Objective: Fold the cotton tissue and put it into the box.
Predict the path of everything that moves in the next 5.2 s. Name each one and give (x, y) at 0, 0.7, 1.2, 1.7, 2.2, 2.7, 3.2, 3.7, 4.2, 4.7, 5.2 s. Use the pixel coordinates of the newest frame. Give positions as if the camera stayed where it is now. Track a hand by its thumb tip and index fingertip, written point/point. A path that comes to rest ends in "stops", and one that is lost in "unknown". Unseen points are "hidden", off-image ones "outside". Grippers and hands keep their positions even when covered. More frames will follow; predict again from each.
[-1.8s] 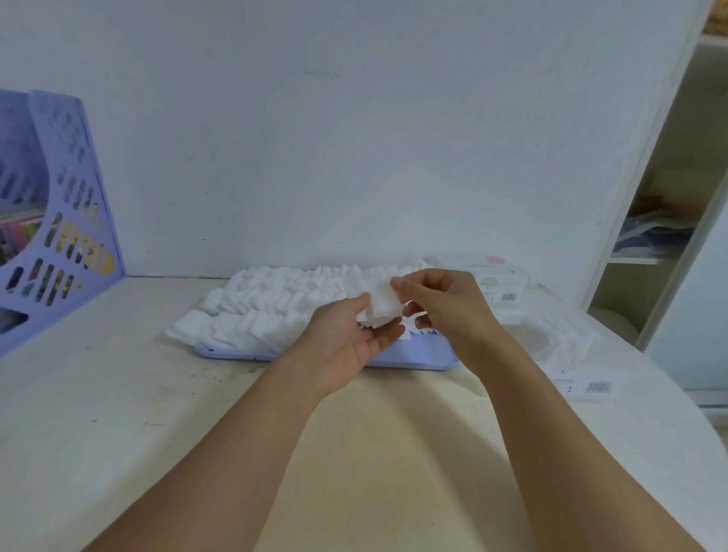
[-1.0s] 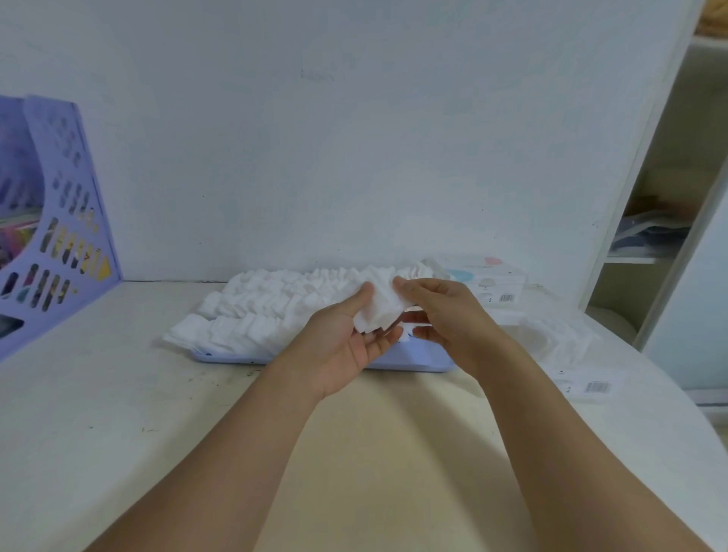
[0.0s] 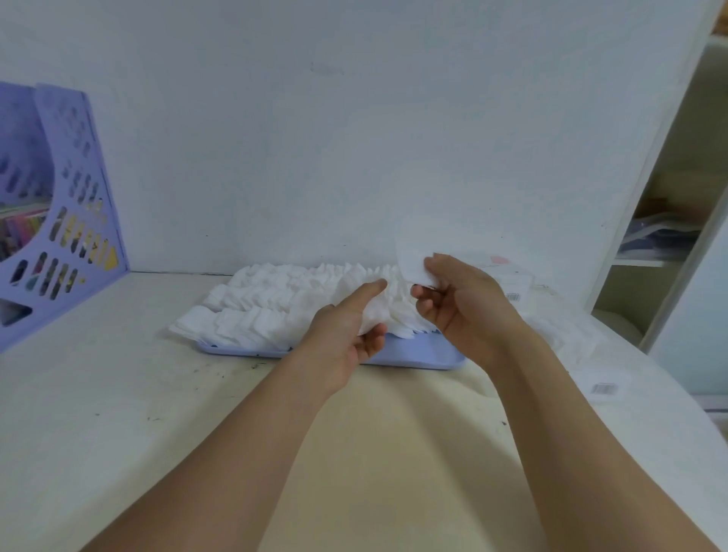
left hand: (390, 284)/(378, 299) (386, 290)/(389, 294) (368, 293)/(394, 288) (370, 296)/(397, 283) (375, 301)/(396, 284) (370, 298)/(394, 280) (367, 294)/(381, 290) (360, 267)/(395, 290) (394, 279)/(423, 300) (387, 271)/(414, 297) (385, 287)/(402, 285)
right hand: (424, 263)/(419, 265) (419, 264)/(415, 255) (414, 285)/(420, 283) (404, 291)/(418, 275) (416, 292)/(427, 286) (412, 290)/(427, 278) (419, 278)/(420, 280) (372, 321)/(368, 314) (367, 350)/(367, 279) (361, 338)/(372, 264) (378, 329)/(375, 282)

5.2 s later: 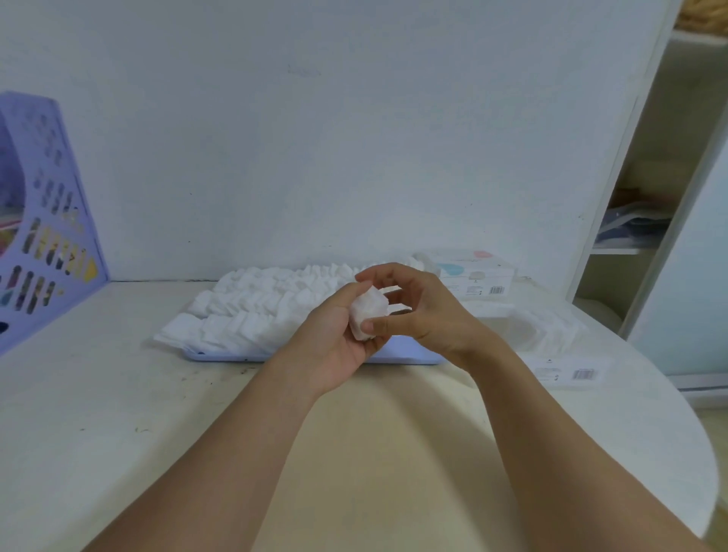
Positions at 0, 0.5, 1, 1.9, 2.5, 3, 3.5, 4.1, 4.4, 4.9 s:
stack of white cotton tissues: (369, 311) (365, 304) (375, 295) (359, 313) (363, 313) (363, 309) (360, 304) (363, 298) (369, 299) (375, 303)
left hand: (371, 286)/(388, 284) (362, 288)/(384, 284) (353, 263)/(381, 278) (337, 269)/(358, 284) (360, 293)/(358, 288) (348, 288)/(362, 290) (346, 284)/(374, 291) (350, 283)/(369, 288) (370, 301)/(373, 288) (361, 297)/(374, 298)
right hand: (365, 328)/(360, 282) (366, 303)/(366, 284) (373, 299)/(372, 259) (353, 296)/(364, 297) (373, 301)/(379, 307) (383, 308)/(377, 303) (367, 302)/(364, 307) (379, 294)/(367, 294) stops

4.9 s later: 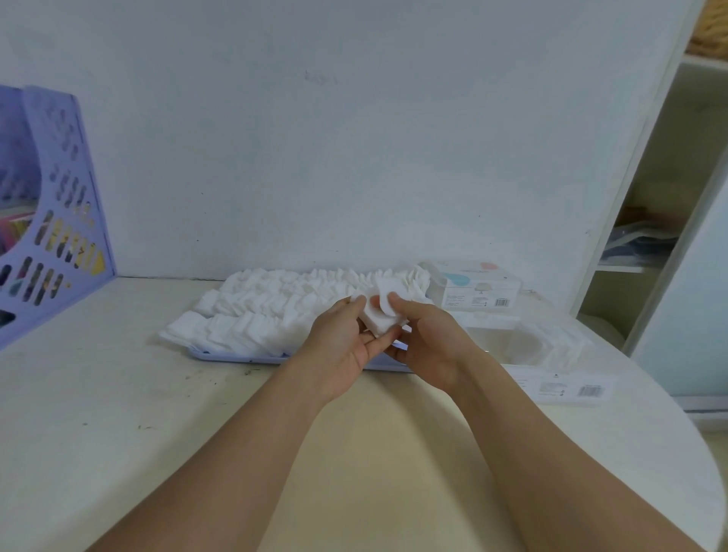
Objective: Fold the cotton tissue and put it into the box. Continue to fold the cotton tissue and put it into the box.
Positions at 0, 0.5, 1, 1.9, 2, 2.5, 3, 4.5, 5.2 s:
stack of white cotton tissues: (382, 310) (375, 306) (367, 310) (371, 307) (378, 313) (388, 297) (383, 322) hidden hidden
left hand: (369, 304)/(381, 305) (369, 319)/(375, 298) (357, 287)/(384, 292) (357, 303)/(367, 298) (373, 301)/(392, 296) (376, 279)/(410, 296) (401, 295)/(413, 307) (500, 414)/(510, 351) (253, 318)/(284, 288)
right hand: (385, 297)/(373, 299) (378, 292)/(402, 312) (365, 305)/(373, 328) (380, 279)/(393, 270) (371, 285)/(383, 257) (361, 329)/(375, 257) (360, 360)/(360, 273) (496, 356)/(532, 307) (295, 351)/(333, 342)

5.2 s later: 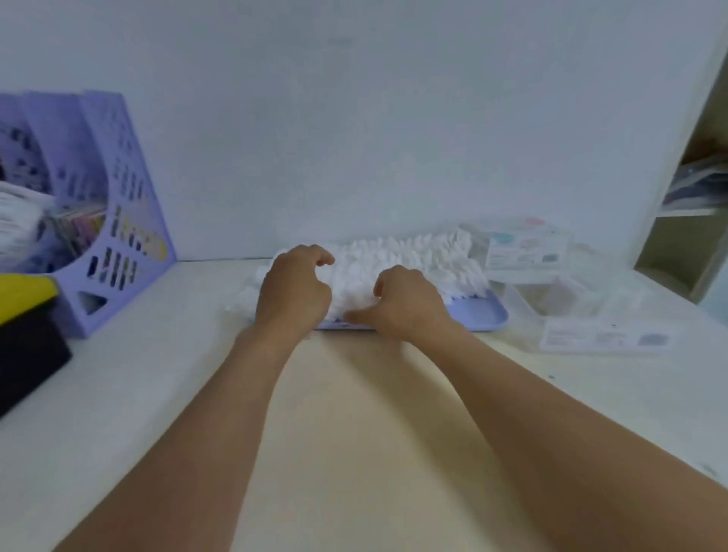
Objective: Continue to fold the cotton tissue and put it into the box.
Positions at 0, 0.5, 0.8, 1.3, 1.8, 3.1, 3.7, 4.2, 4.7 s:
stack of white cotton tissues: (355, 294) (355, 294) (350, 297) (389, 237) (425, 254) (432, 274) (430, 278) (433, 281) (428, 286)
left hand: (302, 289)/(327, 259) (317, 314)/(321, 288) (322, 313)/(327, 294) (330, 288)/(321, 261) (432, 280)/(431, 262) (417, 283)/(434, 279) (423, 300)/(436, 287) (418, 294)/(435, 282) (425, 273)/(432, 276)
right hand: (343, 317)/(378, 307) (341, 312)/(356, 276) (350, 299)/(360, 297) (390, 242)/(394, 248) (443, 255)/(440, 253) (450, 285)/(446, 286) (454, 284)/(450, 269) (457, 285)/(450, 284) (448, 289)/(438, 270)

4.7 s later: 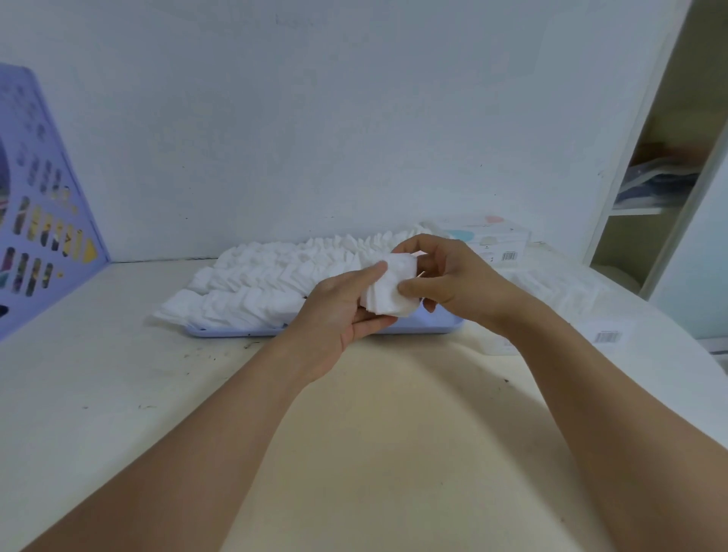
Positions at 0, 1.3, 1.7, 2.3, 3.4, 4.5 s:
stack of white cotton tissues: (390, 285) (376, 298) stops
left hand: (379, 271)/(389, 274) (384, 256)/(399, 278) (391, 270)/(401, 281) (396, 276)/(404, 281) (384, 287)/(398, 284) (365, 250)/(401, 285)
right hand: (405, 288)/(395, 268) (369, 319)/(361, 264) (367, 327)/(361, 253) (363, 330)/(360, 264) (381, 293)/(377, 264) (369, 328)/(356, 270)

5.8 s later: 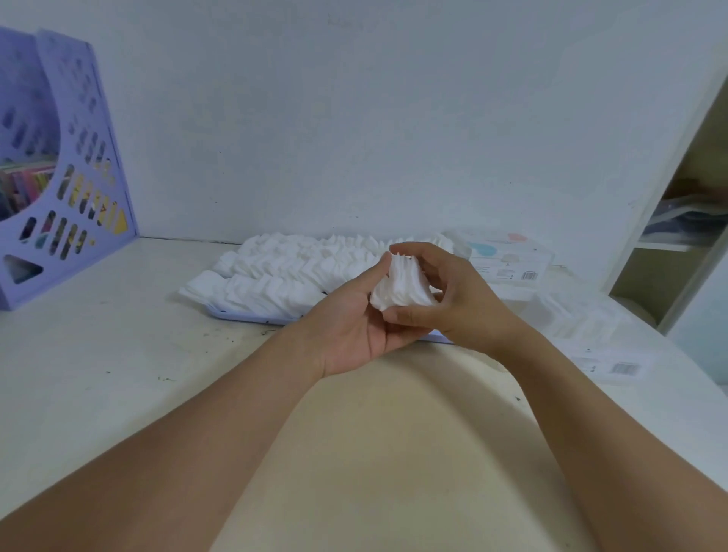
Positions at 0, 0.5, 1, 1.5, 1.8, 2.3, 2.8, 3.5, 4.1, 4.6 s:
stack of white cotton tissues: (403, 286) (406, 283) (408, 292) (409, 297) (410, 288) (403, 296) (407, 292) (394, 306) (515, 273) hidden
left hand: (392, 257)/(424, 277) (394, 269)/(415, 285) (393, 257)/(433, 282) (400, 309)/(442, 303) (396, 311)/(429, 305) (391, 272)/(431, 289) (425, 278)/(439, 287) (418, 326)/(436, 309) (485, 350)/(494, 286) (489, 373)/(524, 323)
right hand: (386, 317)/(392, 252) (405, 299)/(411, 240) (395, 332)/(389, 253) (400, 311)/(393, 256) (417, 293)/(405, 244) (384, 347)/(378, 256) (380, 330)/(386, 243) (385, 342)/(376, 260) (519, 264)/(546, 249) (505, 317)/(536, 287)

